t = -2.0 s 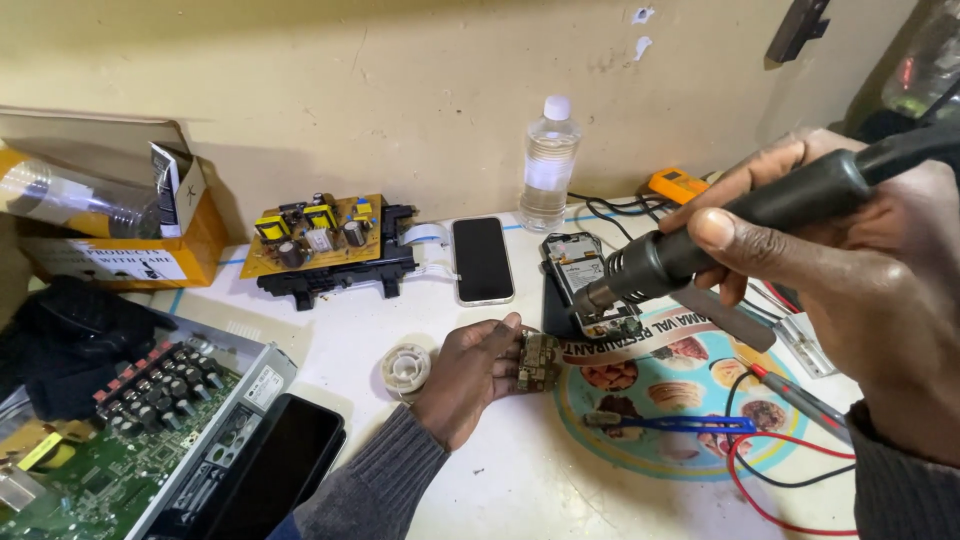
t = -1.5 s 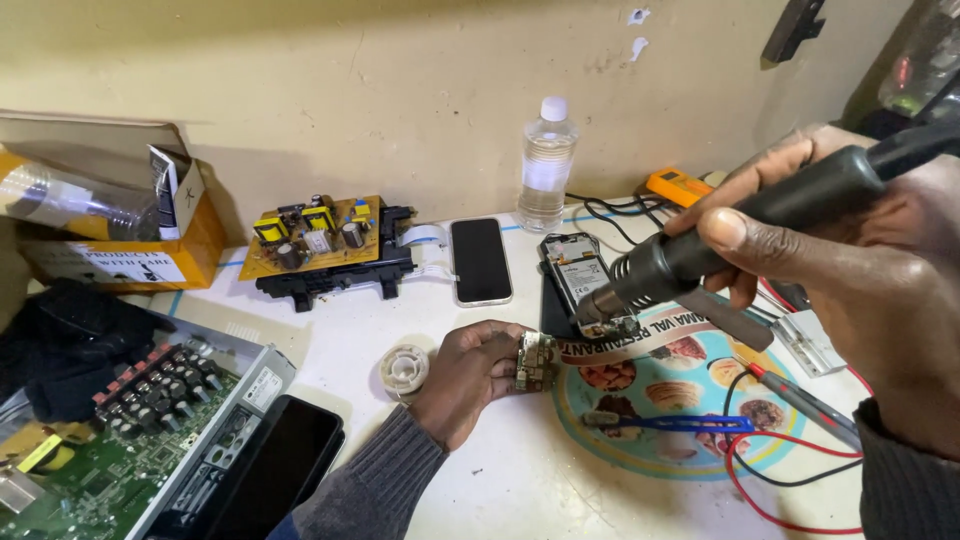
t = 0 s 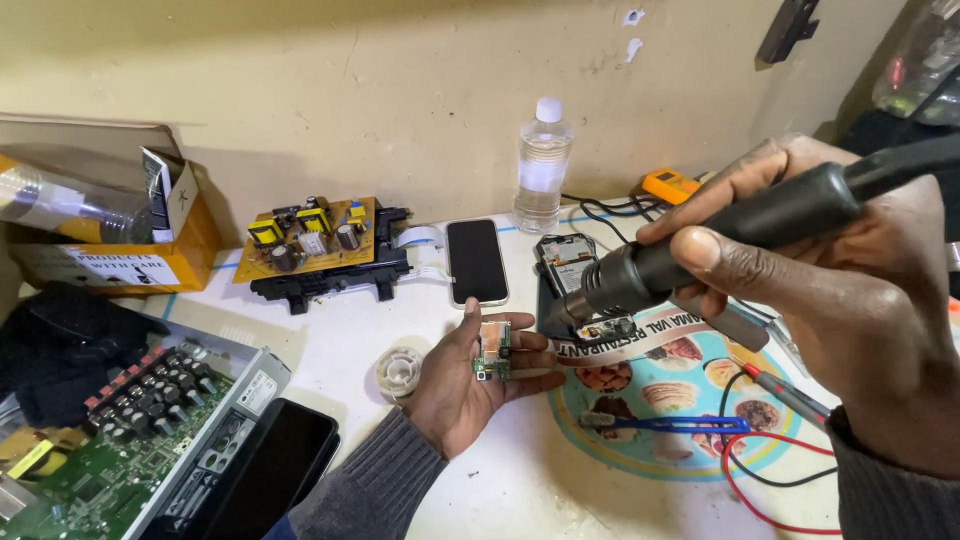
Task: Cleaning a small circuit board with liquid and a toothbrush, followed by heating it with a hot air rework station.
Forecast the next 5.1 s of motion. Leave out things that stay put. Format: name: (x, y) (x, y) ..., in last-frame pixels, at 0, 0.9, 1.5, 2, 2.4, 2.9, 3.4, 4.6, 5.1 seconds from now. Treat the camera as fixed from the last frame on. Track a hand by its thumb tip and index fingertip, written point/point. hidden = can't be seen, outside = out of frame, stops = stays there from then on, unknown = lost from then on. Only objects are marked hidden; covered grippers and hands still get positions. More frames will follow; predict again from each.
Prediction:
small green circuit board: (494, 351) (498, 351) (495, 354) (495, 354) (497, 354) (493, 353) (488, 346) (513, 339) (507, 332)
black hot air gun handpiece: (708, 243) (716, 258) (689, 262) (678, 258) (687, 263) (699, 257) (710, 262) (728, 257) (689, 252)
left hand: (473, 294)/(532, 323) (513, 328)/(529, 320) (480, 302)/(522, 317) (483, 304)/(526, 316) (485, 305)/(527, 317) (485, 303)/(527, 319) (502, 332)/(492, 311) (517, 326)/(520, 305) (536, 359)/(521, 299)
right hand: (685, 244)/(688, 237) (696, 250)/(690, 247) (667, 268)/(661, 247) (662, 272)/(657, 247) (666, 278)/(659, 257) (684, 262)/(672, 247) (696, 262)/(685, 254) (703, 253)/(695, 245) (674, 257)/(667, 230)

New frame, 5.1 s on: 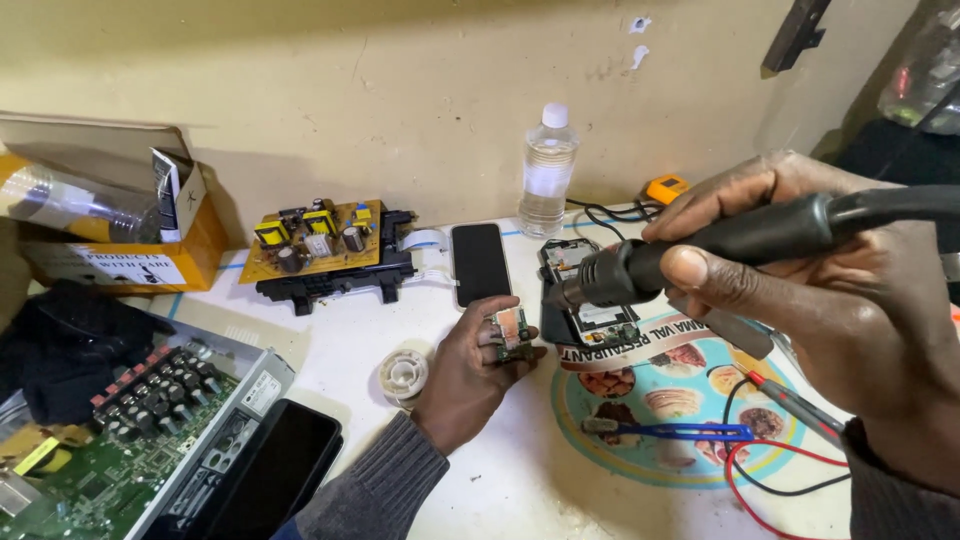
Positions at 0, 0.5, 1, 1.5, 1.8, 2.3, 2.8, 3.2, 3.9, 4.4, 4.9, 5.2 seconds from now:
small green circuit board: (509, 334) (512, 345) (516, 344) (519, 349) (519, 350) (519, 348) (522, 359) (527, 361) stops
black hot air gun handpiece: (690, 255) (688, 264) (687, 261) (692, 263) (703, 258) (693, 269) (709, 257) (691, 262) (666, 302) (660, 294) (653, 291) (648, 300)
left hand: (537, 361)/(523, 302) (522, 373)/(518, 314) (505, 355)/(514, 313) (499, 339)/(511, 315) (498, 339)/(511, 315) (537, 373)/(524, 318) (534, 373)/(526, 325) (492, 352)/(522, 317) (489, 353)/(520, 307) (491, 347)/(521, 308) (503, 344)/(525, 315) (497, 350)/(527, 317)
right hand: (675, 260)/(668, 233) (669, 273)/(667, 253) (668, 268)/(670, 246) (670, 269)/(672, 247) (683, 263)/(688, 238) (673, 271)/(672, 255) (687, 247)/(692, 235) (673, 255)/(679, 248) (642, 273)/(651, 274) (642, 267)/(650, 271) (624, 276)/(647, 272) (613, 271)/(645, 272)

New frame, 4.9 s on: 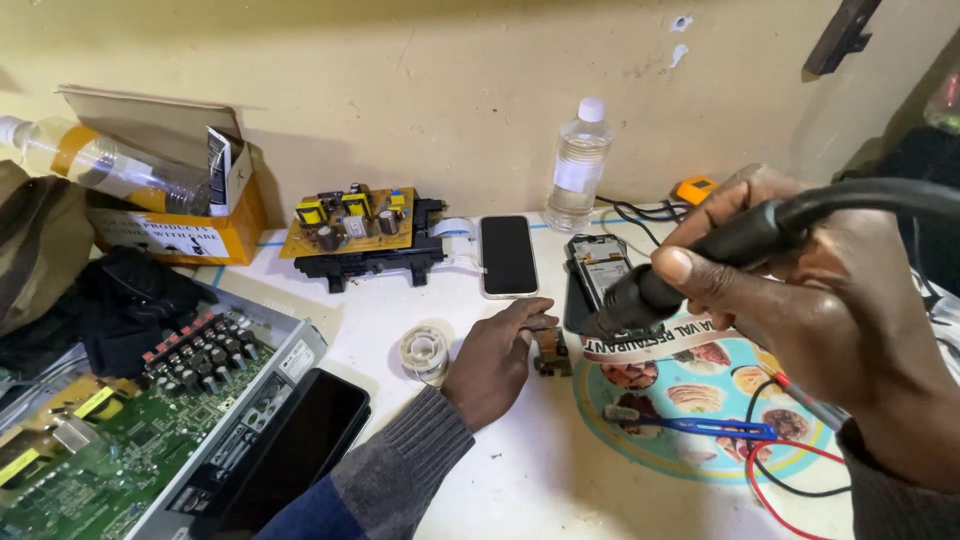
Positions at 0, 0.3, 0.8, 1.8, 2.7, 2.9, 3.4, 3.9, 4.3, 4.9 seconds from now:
small green circuit board: (552, 353) (552, 353) (552, 353) (552, 353) (552, 353) (552, 353) (552, 353) (550, 350) (552, 321) (548, 325)
black hot air gun handpiece: (687, 273) (681, 282) (629, 228) (631, 272) (654, 261) (645, 271) (647, 271) (673, 246) (727, 229) (695, 226)
left hand: (529, 329)/(550, 303) (522, 335)/(553, 306) (516, 336)/(557, 300) (526, 302)/(555, 300) (515, 294)/(552, 297) (518, 294)/(556, 302) (513, 294)/(554, 304) (557, 371)/(555, 327) (551, 317)/(552, 299) (531, 301)/(550, 298)
right hand: (659, 258)/(681, 255) (649, 252)/(680, 255) (588, 195)/(628, 218) (598, 240)/(627, 254) (620, 233)/(647, 246) (612, 237)/(641, 250) (617, 238)/(646, 250) (647, 219)/(678, 232) (719, 183)/(728, 203) (675, 210)/(692, 217)

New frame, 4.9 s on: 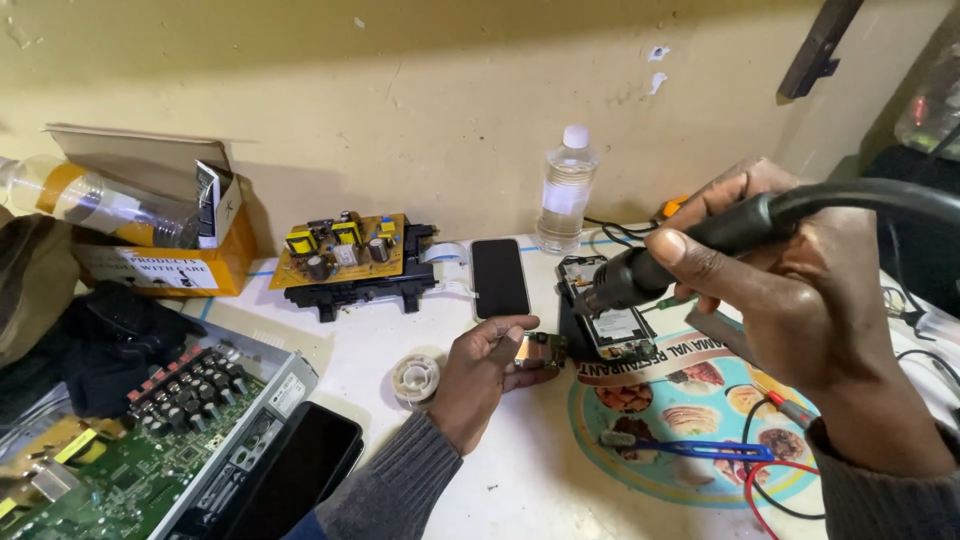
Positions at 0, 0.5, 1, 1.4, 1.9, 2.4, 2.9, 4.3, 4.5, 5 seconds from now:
small green circuit board: (540, 351) (543, 356) (541, 340) (536, 331) (528, 334) (525, 339) (524, 345) (534, 364) stops
black hot air gun handpiece: (678, 256) (675, 266) (686, 261) (684, 260) (690, 258) (673, 257) (696, 248) (660, 291) (640, 302) (654, 286)
left hand: (522, 327)/(541, 323) (529, 341)/(544, 331) (549, 363)/(542, 326) (536, 346)/(526, 312) (520, 329)/(519, 321) (517, 319)/(544, 331) (514, 321)/(530, 318) (521, 338)/(532, 328) (516, 340)/(530, 326) (505, 348)/(531, 324)
right hand: (657, 241)/(674, 247) (653, 250)/(666, 253) (666, 241)/(685, 247) (667, 233)/(686, 239) (683, 223)/(696, 232) (657, 239)/(670, 242) (686, 221)/(699, 229) (637, 259)/(652, 265) (622, 269)/(639, 275) (633, 262)/(646, 267)

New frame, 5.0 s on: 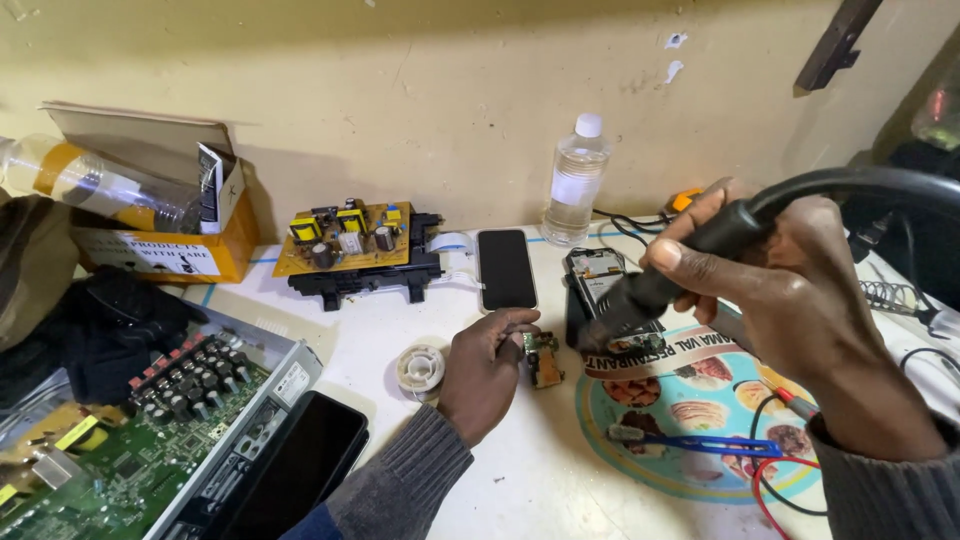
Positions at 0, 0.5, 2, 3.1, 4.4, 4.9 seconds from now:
small green circuit board: (543, 360) (544, 361) (513, 358) (521, 338) (544, 345) (543, 346)
black hot air gun handpiece: (672, 278) (657, 280) (655, 292) (709, 270) (682, 277) (688, 271)
left hand: (513, 339)/(539, 315) (528, 345)/(539, 315) (508, 300)/(555, 317) (532, 380)/(524, 299) (559, 383)/(559, 313) (558, 388)/(555, 315)
right hand: (651, 252)/(664, 258) (642, 260)/(654, 262) (644, 263)/(644, 263) (689, 240)/(704, 245) (668, 246)/(681, 250) (673, 240)/(684, 244)

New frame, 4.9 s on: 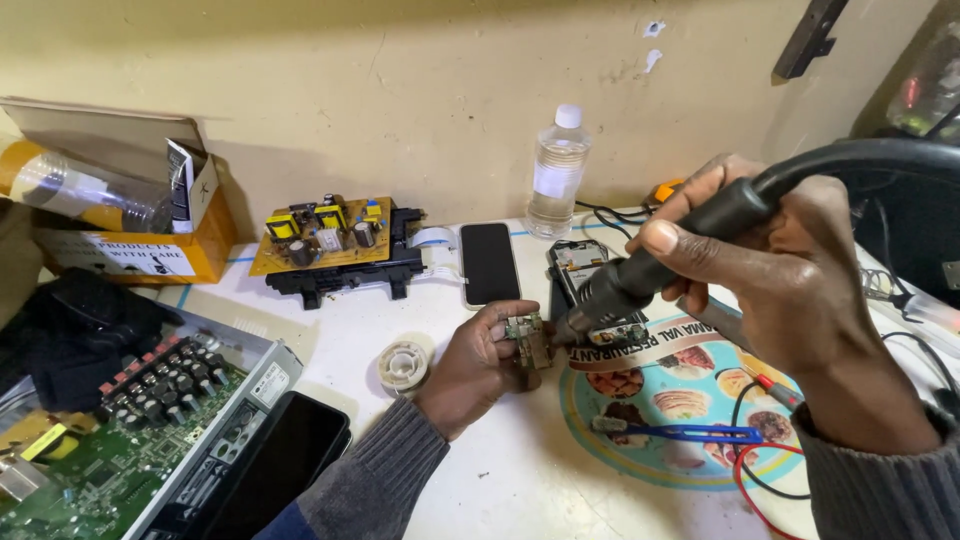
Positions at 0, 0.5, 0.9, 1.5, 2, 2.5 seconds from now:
small green circuit board: (526, 341) (525, 355) (520, 355) (523, 363) (546, 361) (522, 335)
black hot air gun handpiece: (666, 262) (739, 221) (672, 263) (715, 235) (708, 235) (679, 249)
left hand: (542, 383)/(539, 309) (513, 336)/(535, 315) (472, 288)/(481, 325) (542, 385)/(523, 323) (562, 389)/(537, 340) (500, 313)/(510, 339)
right hand: (650, 231)/(662, 235) (732, 187)/(751, 199) (659, 230)/(673, 236) (708, 201)/(723, 209) (695, 205)/(714, 213) (667, 225)/(681, 230)

